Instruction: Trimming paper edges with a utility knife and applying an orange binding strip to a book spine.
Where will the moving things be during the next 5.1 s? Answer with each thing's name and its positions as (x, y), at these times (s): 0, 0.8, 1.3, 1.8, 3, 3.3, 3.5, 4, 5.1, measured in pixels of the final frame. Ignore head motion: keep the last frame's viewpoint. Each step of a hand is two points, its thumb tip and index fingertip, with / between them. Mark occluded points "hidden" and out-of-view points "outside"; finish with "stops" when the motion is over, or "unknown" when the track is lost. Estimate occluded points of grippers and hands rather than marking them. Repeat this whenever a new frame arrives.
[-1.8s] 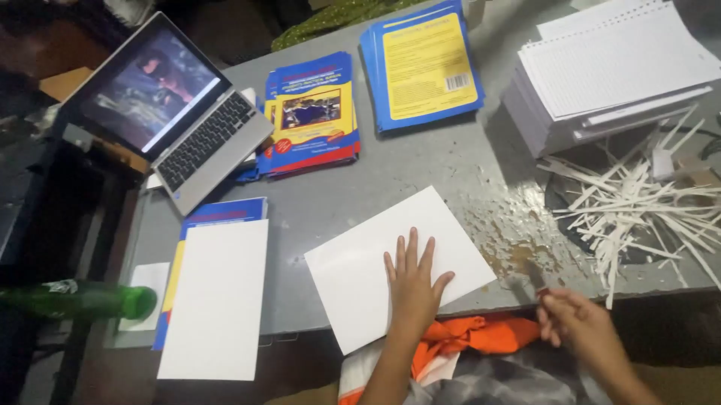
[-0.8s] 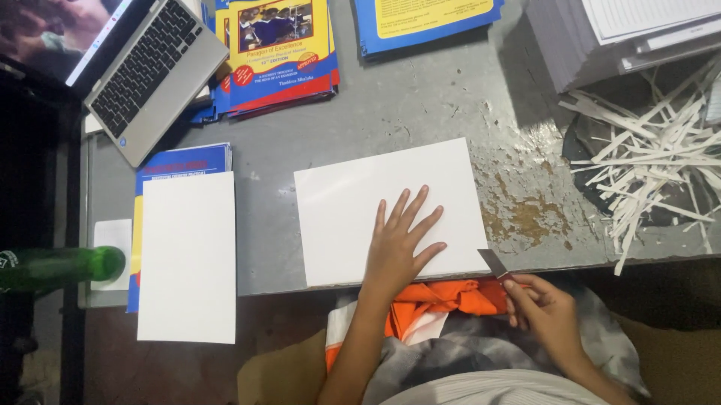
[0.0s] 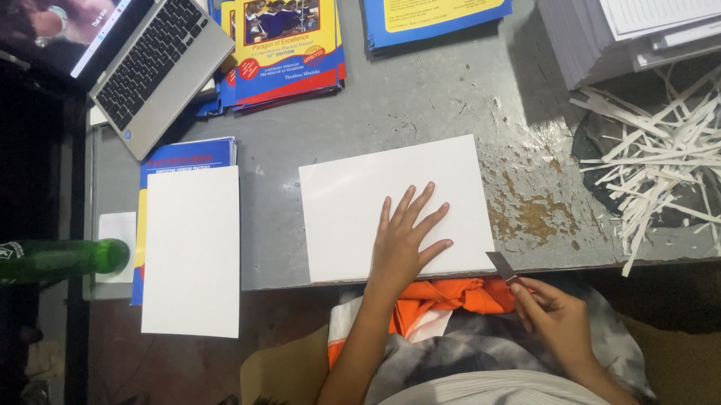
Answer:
utility knife: (513, 280) (507, 276) (506, 274) (507, 279) (527, 266) (526, 256) (522, 256) (517, 243) (521, 262)
left hand: (451, 241)/(448, 207) (450, 243)/(446, 209) (449, 242)/(445, 210) (449, 243)/(445, 209) (449, 243)/(444, 221) (515, 261)/(507, 234) (515, 252)/(510, 245) (577, 222)/(587, 221) (445, 237)/(437, 200)
right hand: (515, 290)/(511, 284) (507, 284)/(508, 292) (506, 282)/(504, 287) (507, 286)/(505, 291) (528, 275)/(525, 270) (529, 269)/(525, 261) (526, 272)/(523, 264) (518, 249)/(518, 237) (525, 276)/(520, 269)

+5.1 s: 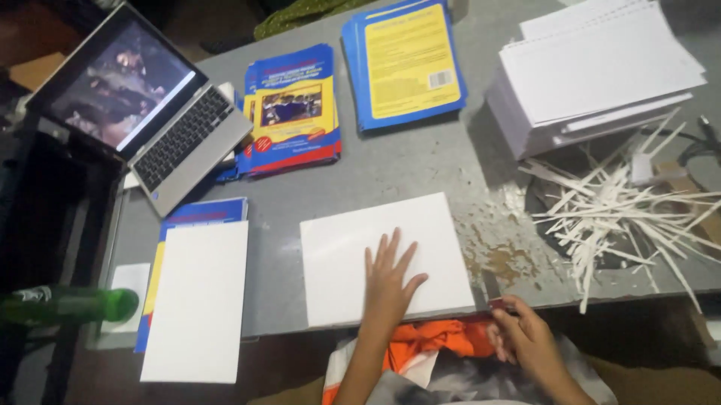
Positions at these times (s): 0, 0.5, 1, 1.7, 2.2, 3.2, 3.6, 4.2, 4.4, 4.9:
utility knife: (495, 300) (480, 313) (483, 318) (482, 319) (475, 312) (473, 314) (471, 313) (471, 317) (470, 315) (466, 311)
right hand: (498, 313)/(495, 308) (481, 317)/(478, 336) (483, 324)/(484, 351) (481, 323)/(488, 358) (474, 317)/(479, 346) (473, 319)/(476, 349) (470, 318)/(473, 346) (471, 323)/(474, 354) (469, 319)/(472, 351) (463, 316)/(468, 345)

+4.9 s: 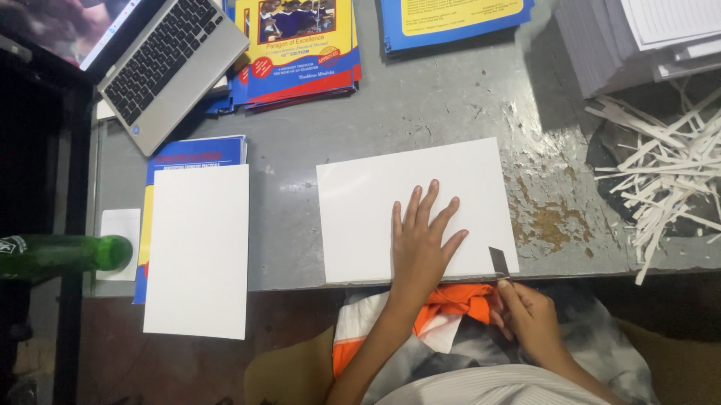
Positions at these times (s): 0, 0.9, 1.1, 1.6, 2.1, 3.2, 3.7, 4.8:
white-covered book: (416, 214) (416, 213) (415, 214) (417, 214) (415, 215) (415, 215) (415, 215) (444, 212)
utility knife: (504, 278) (498, 276) (498, 279) (491, 276) (505, 269) hidden (497, 261) (528, 275)
left hand: (465, 231)/(457, 201) (466, 230)/(457, 200) (465, 230)/(456, 200) (465, 230)/(457, 200) (463, 231)/(457, 212) (654, 239)/(662, 229) (621, 182)/(631, 176) (471, 251)/(470, 215)
right hand: (500, 283)/(503, 315) (496, 282)/(500, 313) (497, 286)/(500, 319) (490, 283)/(493, 312) (505, 279)/(503, 305) (499, 267)/(492, 291) (501, 266)/(500, 291) (527, 280)/(528, 314)

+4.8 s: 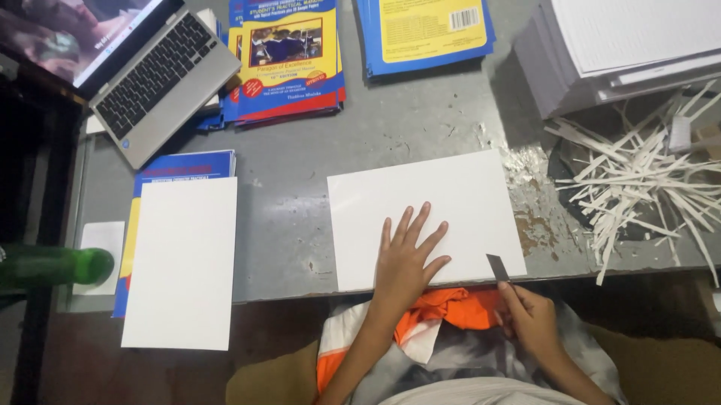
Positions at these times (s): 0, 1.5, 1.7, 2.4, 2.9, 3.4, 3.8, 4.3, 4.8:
utility knife: (502, 281) (498, 282) (494, 282) (481, 283) (489, 281) (488, 283) (484, 279) stops
right hand: (502, 285)/(504, 318) (495, 287)/(504, 319) (492, 285)/(505, 316) (475, 294)/(492, 308) (490, 287)/(497, 319) (488, 287)/(489, 319) (483, 284)/(486, 315) (483, 289)/(487, 320) (477, 286)/(480, 317)

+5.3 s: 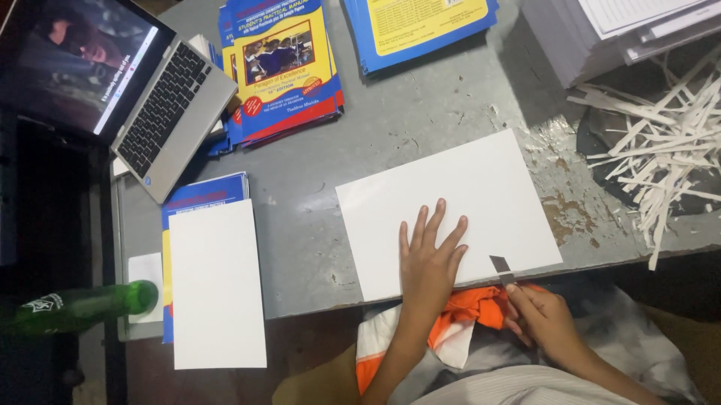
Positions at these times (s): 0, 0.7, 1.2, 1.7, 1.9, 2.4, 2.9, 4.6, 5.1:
white-covered book: (445, 218) (445, 219) (443, 220) (461, 215) (459, 215) (464, 211) (462, 212) (469, 225) (457, 217)
utility knife: (508, 280) (501, 283) (491, 280) (521, 268) (518, 263) (522, 270) (513, 270) hidden hidden
left hand: (465, 246)/(467, 220) (460, 245)/(466, 221) (459, 244)/(465, 221) (473, 240)/(481, 213) (464, 240)/(462, 214) (465, 235)/(454, 205) (465, 236)/(455, 206) (406, 171)/(367, 125) (426, 255)/(419, 219)
right hand: (509, 288)/(520, 324) (502, 292)/(511, 325) (489, 285)/(497, 318) (522, 276)/(533, 307) (520, 273)/(531, 308) (525, 280)/(537, 313) (513, 276)/(523, 309) unknown

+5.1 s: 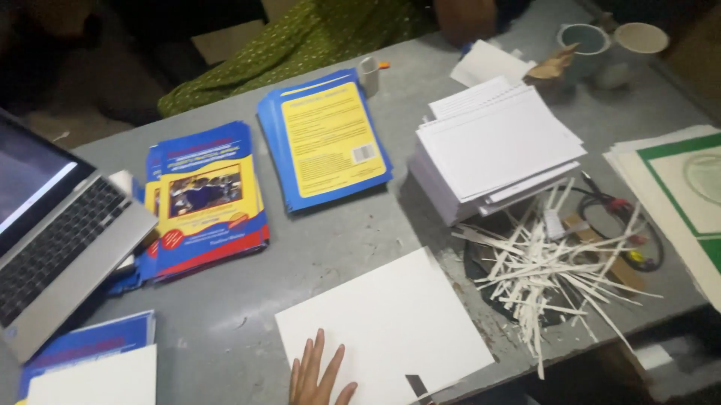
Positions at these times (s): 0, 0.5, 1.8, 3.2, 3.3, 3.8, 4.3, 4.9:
white-covered book: (381, 340) (389, 334) (395, 330) (395, 331) (395, 331) (396, 333) (399, 330) (403, 330)
utility knife: hidden (433, 395) (436, 400) (425, 403) (428, 401) outside (432, 402) (424, 403)
left hand: (354, 387)/(345, 347) (367, 380)/(357, 347) (356, 384)/(351, 358) (357, 384)/(352, 355) (355, 384)/(350, 356) (357, 385)/(353, 358) (366, 383)/(358, 357) (368, 383)/(361, 356)

